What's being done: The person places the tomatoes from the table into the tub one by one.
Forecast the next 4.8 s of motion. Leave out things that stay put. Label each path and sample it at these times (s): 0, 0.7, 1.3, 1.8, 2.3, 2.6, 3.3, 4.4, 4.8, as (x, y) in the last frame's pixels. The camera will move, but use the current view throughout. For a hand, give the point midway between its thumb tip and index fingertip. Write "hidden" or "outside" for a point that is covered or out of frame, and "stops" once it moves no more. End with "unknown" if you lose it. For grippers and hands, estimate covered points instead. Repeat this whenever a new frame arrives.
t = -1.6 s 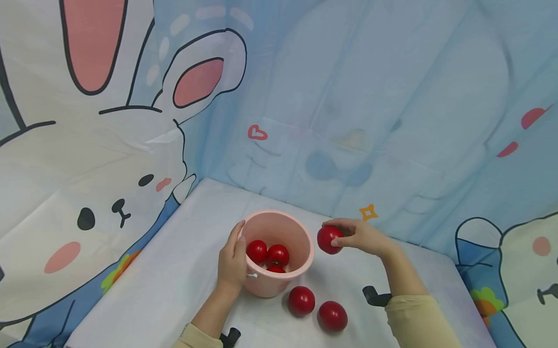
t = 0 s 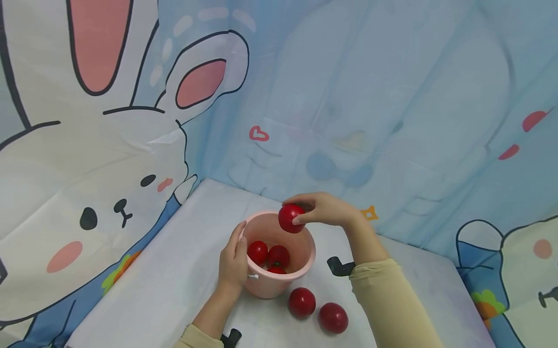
red tomato: (291, 217) (275, 223) (263, 241) (259, 256) (258, 263) stops
right hand: (304, 212) (286, 218) (272, 236) (268, 241) (267, 238) (273, 228) (320, 228) (347, 291) (345, 304)

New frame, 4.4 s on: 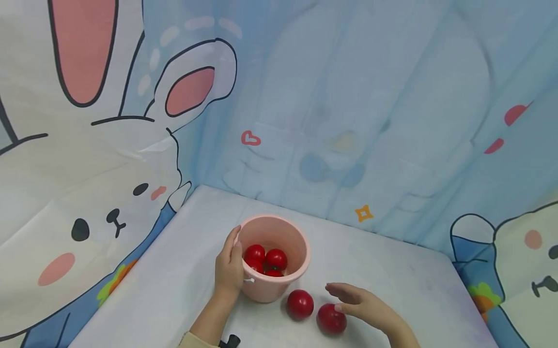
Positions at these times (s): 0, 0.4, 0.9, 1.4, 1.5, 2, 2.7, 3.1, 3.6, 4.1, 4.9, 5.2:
red tomato: (331, 319) (331, 319) (331, 319) (332, 317) (333, 313) (337, 295) (340, 266) (335, 253) (314, 238) (293, 229) (269, 228) (265, 231)
right hand: (343, 290) (343, 304) (344, 308) (345, 306) (346, 301) (350, 285) (352, 259) (348, 248) (328, 233) (306, 223) (282, 222) (277, 225)

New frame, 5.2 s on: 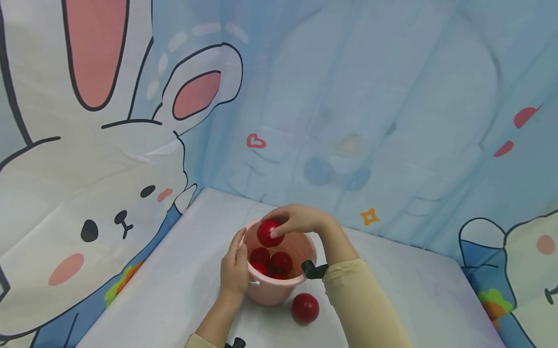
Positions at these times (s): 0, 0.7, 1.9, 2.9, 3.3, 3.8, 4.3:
red tomato: (270, 233) (266, 245) (272, 255) stops
right hand: (283, 228) (277, 241) (311, 220) (335, 276) (327, 290) (324, 297) (324, 299)

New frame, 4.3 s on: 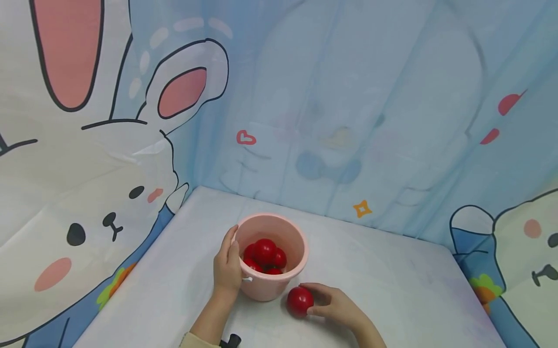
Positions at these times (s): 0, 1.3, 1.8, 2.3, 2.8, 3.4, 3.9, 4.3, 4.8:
red tomato: (300, 301) (321, 269) (326, 252) (318, 237) (292, 226) (266, 226) (256, 235) (250, 245) (256, 263)
right hand: (318, 292) (338, 262) (345, 247) (338, 231) (314, 221) (291, 219) (280, 228) (274, 237) (273, 237)

